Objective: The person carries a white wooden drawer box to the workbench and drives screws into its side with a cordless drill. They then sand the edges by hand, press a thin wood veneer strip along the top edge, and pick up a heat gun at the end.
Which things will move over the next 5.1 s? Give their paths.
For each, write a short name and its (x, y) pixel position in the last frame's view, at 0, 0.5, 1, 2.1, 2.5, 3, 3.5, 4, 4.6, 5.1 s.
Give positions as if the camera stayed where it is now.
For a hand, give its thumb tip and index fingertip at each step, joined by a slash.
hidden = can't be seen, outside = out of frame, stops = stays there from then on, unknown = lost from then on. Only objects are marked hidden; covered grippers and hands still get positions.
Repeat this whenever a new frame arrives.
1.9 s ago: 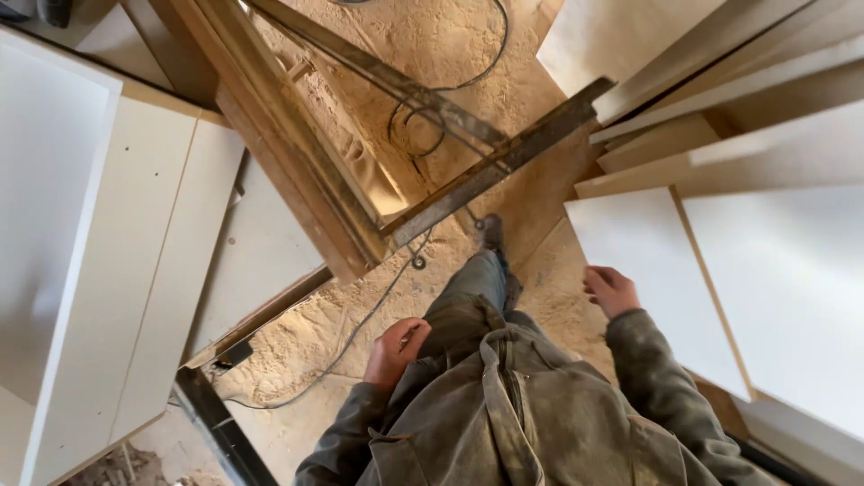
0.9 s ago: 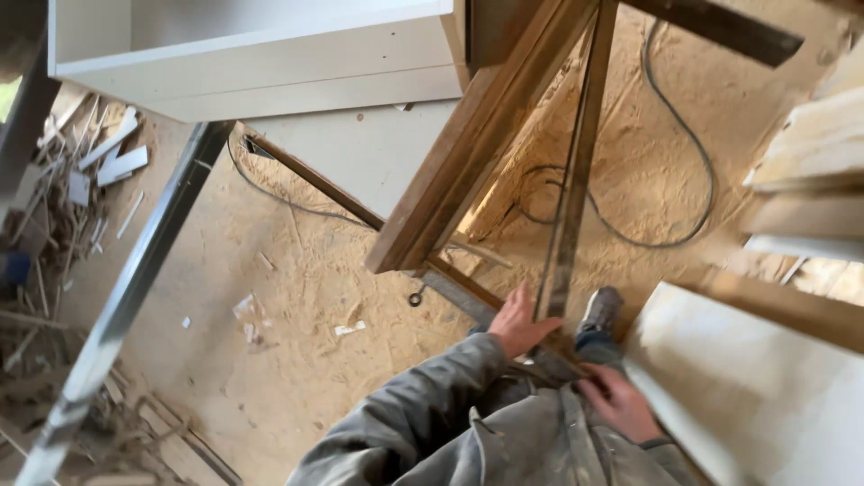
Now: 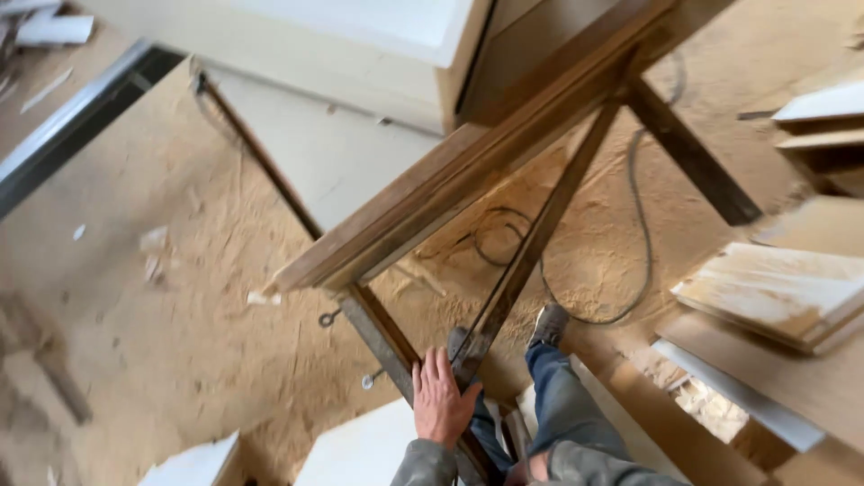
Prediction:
white wooden drawer box: (324, 47) (324, 47) (324, 47) (324, 47) (324, 47) (324, 47) (324, 47) (324, 47) (324, 47) outside
left hand: (481, 392)/(442, 353) (498, 380)/(454, 347) (677, 315)/(615, 293) outside outside outside outside outside outside outside

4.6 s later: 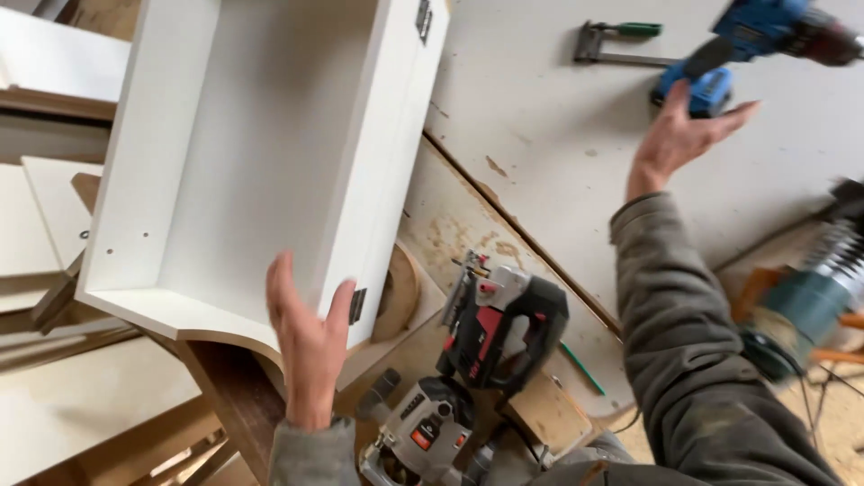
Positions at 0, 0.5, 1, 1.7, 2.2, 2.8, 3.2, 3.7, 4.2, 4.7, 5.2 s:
white wooden drawer box: (263, 169) (274, 93) (279, 89) (195, 13) (207, 15) (205, 16) (204, 15) (200, 12) (197, 14) (256, 157) (256, 157)
blue cordless drill: (749, 47) (703, 33) (559, 64) (496, 67) (479, 51) (479, 49) (479, 51) (476, 47) (483, 50) (486, 58) (518, 53)
left hand: (348, 286)/(280, 255) (366, 129)/(338, 124) (372, 151)/(353, 150) (394, 34)/outside (379, 4)/outside (379, 6)/outside (379, 6)/outside (378, 5)/outside (375, 7)/outside outside/(424, 4) (436, 2)/(442, 5)
right hand: (686, 85)/(760, 99) (698, 26)/(751, 20) (553, 44)/(555, 47) (508, 20)/(478, 44) (479, 8)/(467, 35) (477, 4)/(465, 31) (478, 7)/(466, 32) (475, 4)/(466, 30) (480, 5)/(472, 32) (487, 13)/(469, 41) (518, 15)/(503, 39)

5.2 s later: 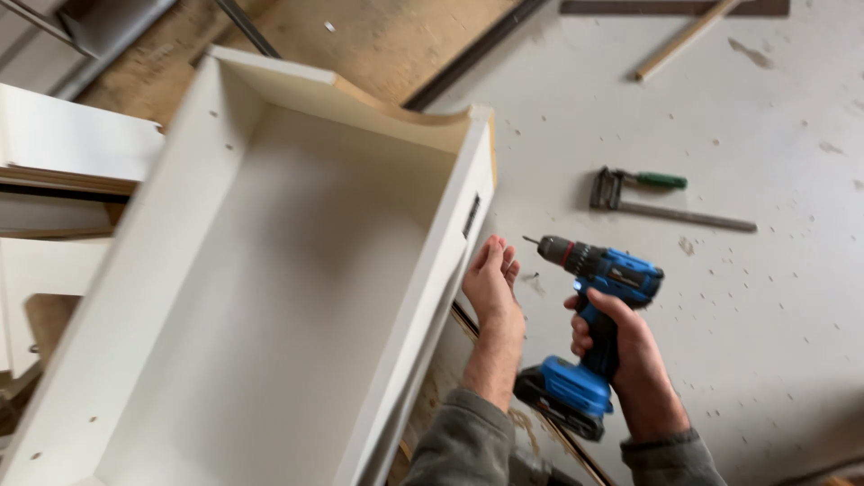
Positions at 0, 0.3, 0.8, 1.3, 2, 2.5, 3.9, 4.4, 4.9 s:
blue cordless drill: (595, 331) (585, 320) (542, 290) (531, 283) (563, 299) (581, 294) (530, 246) (537, 268) (599, 357)
small dark screw: hidden hidden hidden hidden (495, 219) (551, 283) stops
small dark screw: hidden hidden hidden hidden hidden hidden hidden (472, 196) (529, 292)
left hand: (490, 243)/(494, 236) (491, 270)/(501, 267) (479, 224)/(472, 200) (476, 222)/(464, 195) (478, 209)/(486, 210) (510, 243)/(515, 247) (474, 185)/(462, 168) (459, 181)/(468, 178) (526, 299)/(512, 309)
right hand: (596, 290)/(573, 302) (583, 287)/(565, 297) (543, 253)/(520, 267) (529, 247)/(514, 263) (555, 265)/(540, 273) (578, 265)/(563, 273) (525, 213)/(511, 231) (534, 235)/(514, 244) (599, 332)/(583, 335)

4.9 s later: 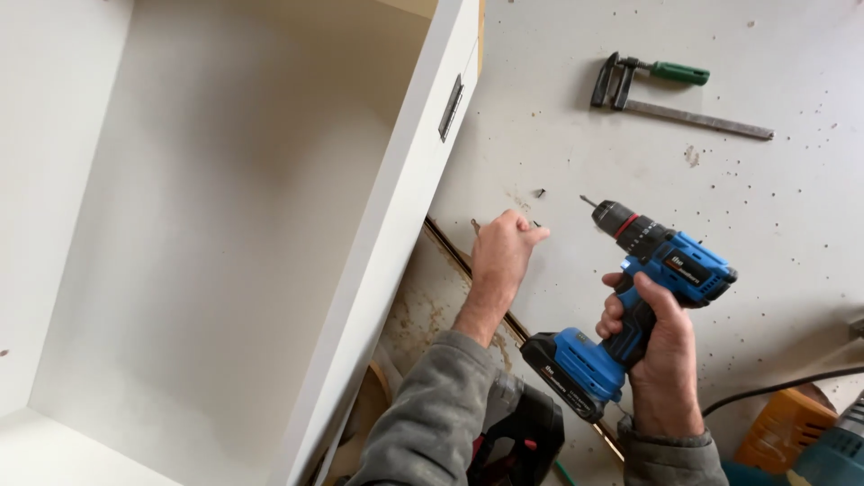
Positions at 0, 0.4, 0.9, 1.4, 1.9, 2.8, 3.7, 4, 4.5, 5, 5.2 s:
blue cordless drill: (635, 311) (480, 471) outside outside outside outside outside outside outside outside outside
small dark screw: (522, 212) (535, 271) stops
left hand: (544, 232)/(524, 242) (378, 460)/(392, 450) outside outside outside outside outside outside outside stops
right hand: (641, 282)/(614, 281) (483, 453)/(460, 448) outside outside outside outside outside outside outside outside outside

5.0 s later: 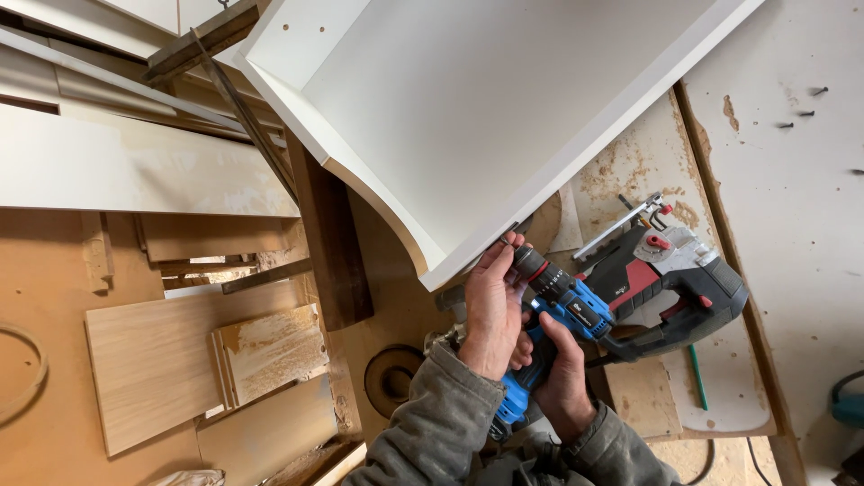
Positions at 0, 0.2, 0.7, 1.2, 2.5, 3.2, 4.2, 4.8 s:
blue cordless drill: (547, 343) (545, 340) (553, 352) (541, 347) (538, 348) (537, 347) (534, 348) (831, 401)
left hand: (506, 247)/(510, 236) (505, 247)/(509, 236) (500, 242)/(510, 238) (484, 255)/(490, 248) (484, 255)/(489, 247) (480, 254)/(488, 246) (483, 256)/(491, 249) outside
right hand: (548, 313)/(522, 318) (546, 312)/(524, 320) (554, 323)/(526, 325) (539, 323)/(513, 328) (533, 322)/(512, 329) (534, 322)/(511, 326) (539, 327)/(514, 331) outside

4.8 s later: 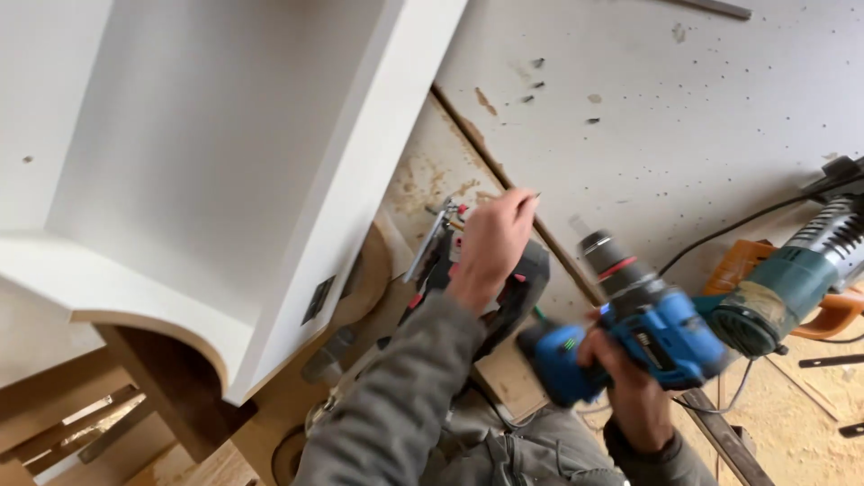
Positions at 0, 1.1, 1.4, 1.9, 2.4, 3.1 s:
white wooden drawer box: (196, 169) (196, 169) (196, 169) (248, 170) (228, 168) (281, 196)
blue cordless drill: (628, 337) (697, 182) (697, 182) (697, 182) hidden hidden
left hand: (529, 199)/(526, 198) (425, 423)/(401, 408) outside outside outside outside
right hand: (596, 327)/(589, 317) (510, 306)/(534, 287) (213, 471)/(195, 410) (14, 478)/(103, 431) outside/(96, 410) (111, 383)/(178, 345)

